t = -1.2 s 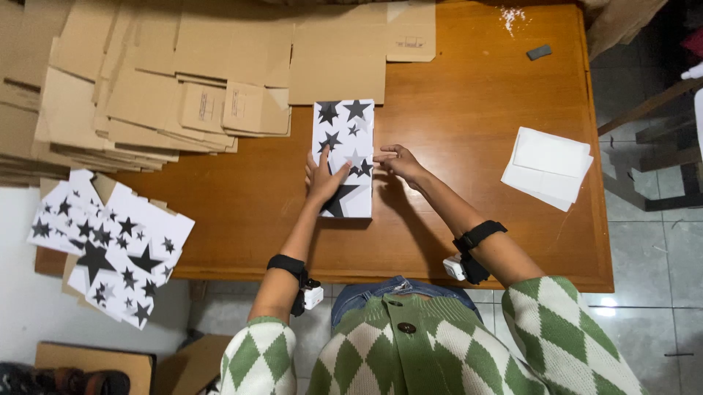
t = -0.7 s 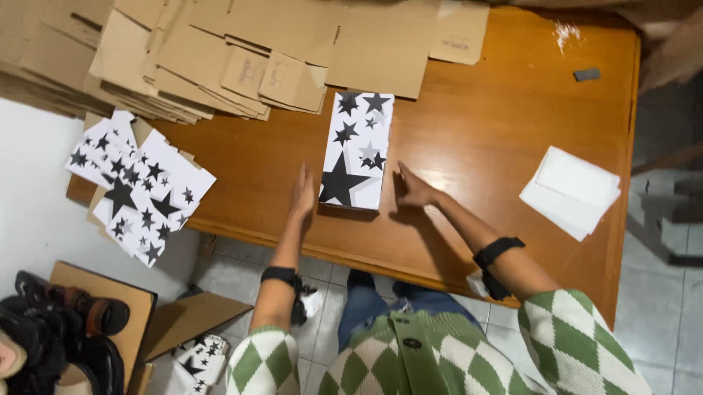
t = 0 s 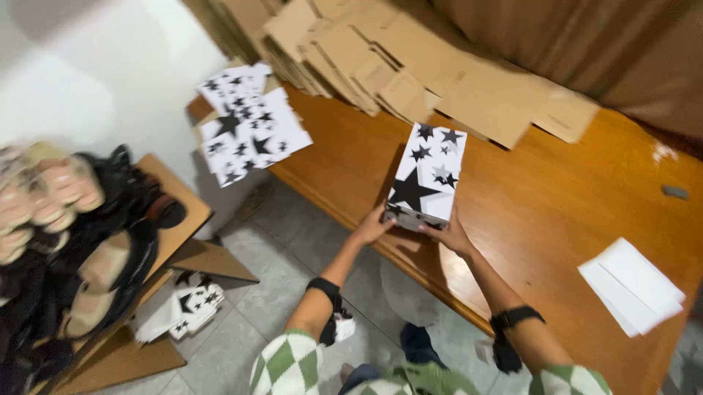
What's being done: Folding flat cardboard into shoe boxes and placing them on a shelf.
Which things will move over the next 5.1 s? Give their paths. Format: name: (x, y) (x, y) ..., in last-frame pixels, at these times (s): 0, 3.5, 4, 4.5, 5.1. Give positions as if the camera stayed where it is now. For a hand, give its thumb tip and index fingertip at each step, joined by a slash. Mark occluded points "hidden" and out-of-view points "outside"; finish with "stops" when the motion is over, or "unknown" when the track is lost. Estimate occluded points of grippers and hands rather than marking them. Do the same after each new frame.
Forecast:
right hand: (421, 228)/(446, 195) outside unknown

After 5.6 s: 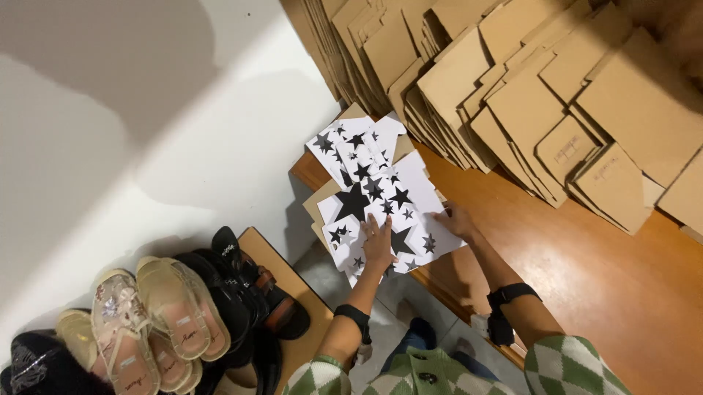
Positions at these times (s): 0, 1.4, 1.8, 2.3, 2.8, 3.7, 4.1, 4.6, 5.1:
foldable white cardboard shoe box with black stars: (387, 217) outside outside outside outside outside outside outside outside
left hand: (397, 261)/(388, 215) (582, 354)/(545, 322) (634, 359)/(591, 319) (674, 290)/(650, 245) (645, 264)/(614, 244) (651, 297)/(628, 264) (611, 275)/(615, 254) (591, 271)/(590, 256) (607, 273)/(592, 283)
right hand: (434, 216)/(441, 205) outside outside outside outside outside outside outside outside

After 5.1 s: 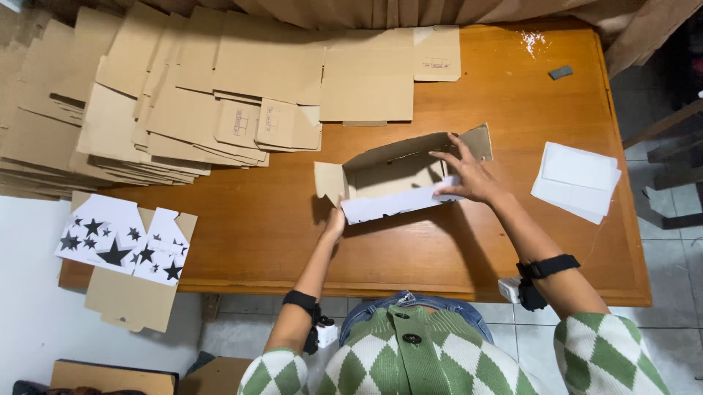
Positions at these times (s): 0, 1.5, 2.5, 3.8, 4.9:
left hand: (344, 195)/(353, 203) (361, 178)/(353, 154) (370, 179)/(360, 161) (391, 187)/(381, 186) (344, 164)/(349, 162)
right hand: (437, 194)/(430, 158) (424, 178)/(430, 170) (426, 182)/(432, 172) (434, 182)/(423, 167) (434, 151)/(435, 149)

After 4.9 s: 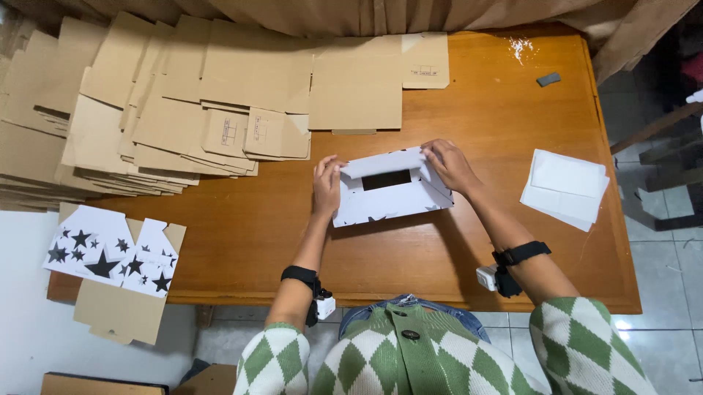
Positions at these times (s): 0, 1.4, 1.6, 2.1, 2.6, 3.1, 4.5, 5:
foldable white cardboard shoe box with black stars: (391, 187) (384, 194) (382, 189) (382, 176) (377, 178) (378, 177) (383, 186) (381, 178)
left hand: (336, 167)/(342, 164) (319, 188)/(308, 179) (299, 189)/(322, 192) (321, 179)/(314, 172) (335, 209)/(320, 183) (331, 205)/(328, 205) (338, 213)/(332, 207) (337, 199)/(330, 192)
right hand: (425, 152)/(425, 150) (438, 160)/(439, 152) (448, 159)/(434, 166) (434, 166)/(442, 145) (431, 198)/(429, 170) (430, 195)/(428, 187) (377, 114)/(381, 85) (377, 152)/(375, 142)

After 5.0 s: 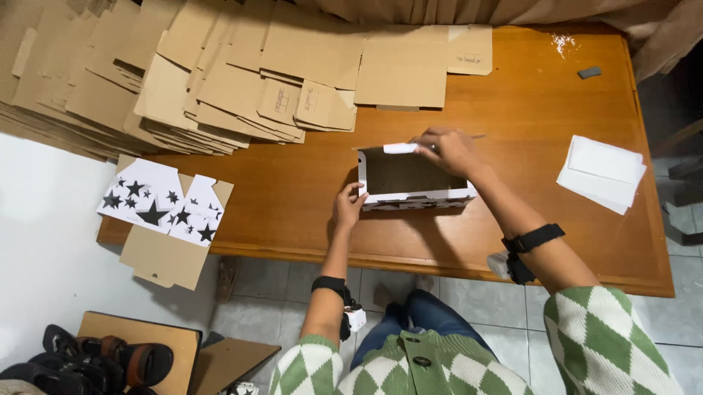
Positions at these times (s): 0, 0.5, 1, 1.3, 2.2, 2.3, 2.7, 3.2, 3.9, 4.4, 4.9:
foldable white cardboard shoe box with black stars: (415, 178) (416, 163) (406, 165) (402, 165) (405, 159) stops
left hand: (367, 194)/(361, 187) (366, 191)/(342, 155) (373, 191)/(355, 167) (376, 192)/(357, 168) (381, 191)/(387, 170) (386, 193)/(392, 169) (388, 187)/(391, 165) (390, 188)/(393, 166) (397, 192)/(393, 168) stops
right hand: (417, 150)/(415, 141) (416, 193)/(409, 174) (413, 192)/(406, 172) (412, 190)/(403, 173) (413, 188)/(402, 175) (412, 188)/(402, 176) (415, 191)/(402, 175) (415, 190)/(410, 184) (411, 189)/(413, 185) stops

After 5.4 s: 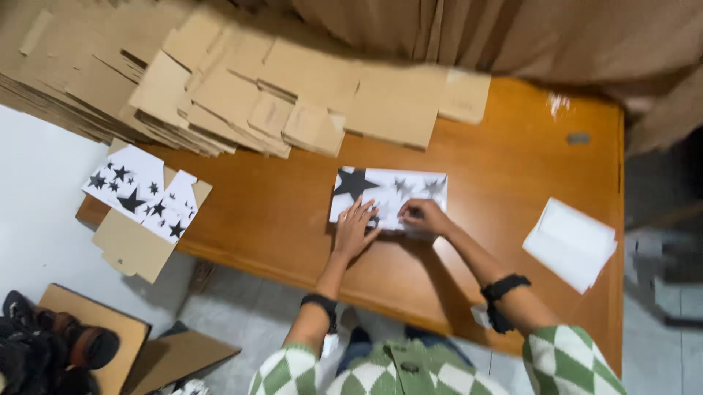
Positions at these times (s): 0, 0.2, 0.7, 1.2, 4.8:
foldable white cardboard shoe box with black stars: (389, 201) (391, 204) (400, 203) (349, 240) hidden
left hand: (379, 230)/(377, 211) (391, 234)/(383, 216) (407, 245)/(377, 227) (384, 302)/(330, 271) unknown
right hand: (402, 221)/(403, 215) (428, 199)/(425, 182) (443, 204)/(441, 180) (395, 271)/(379, 227) unknown

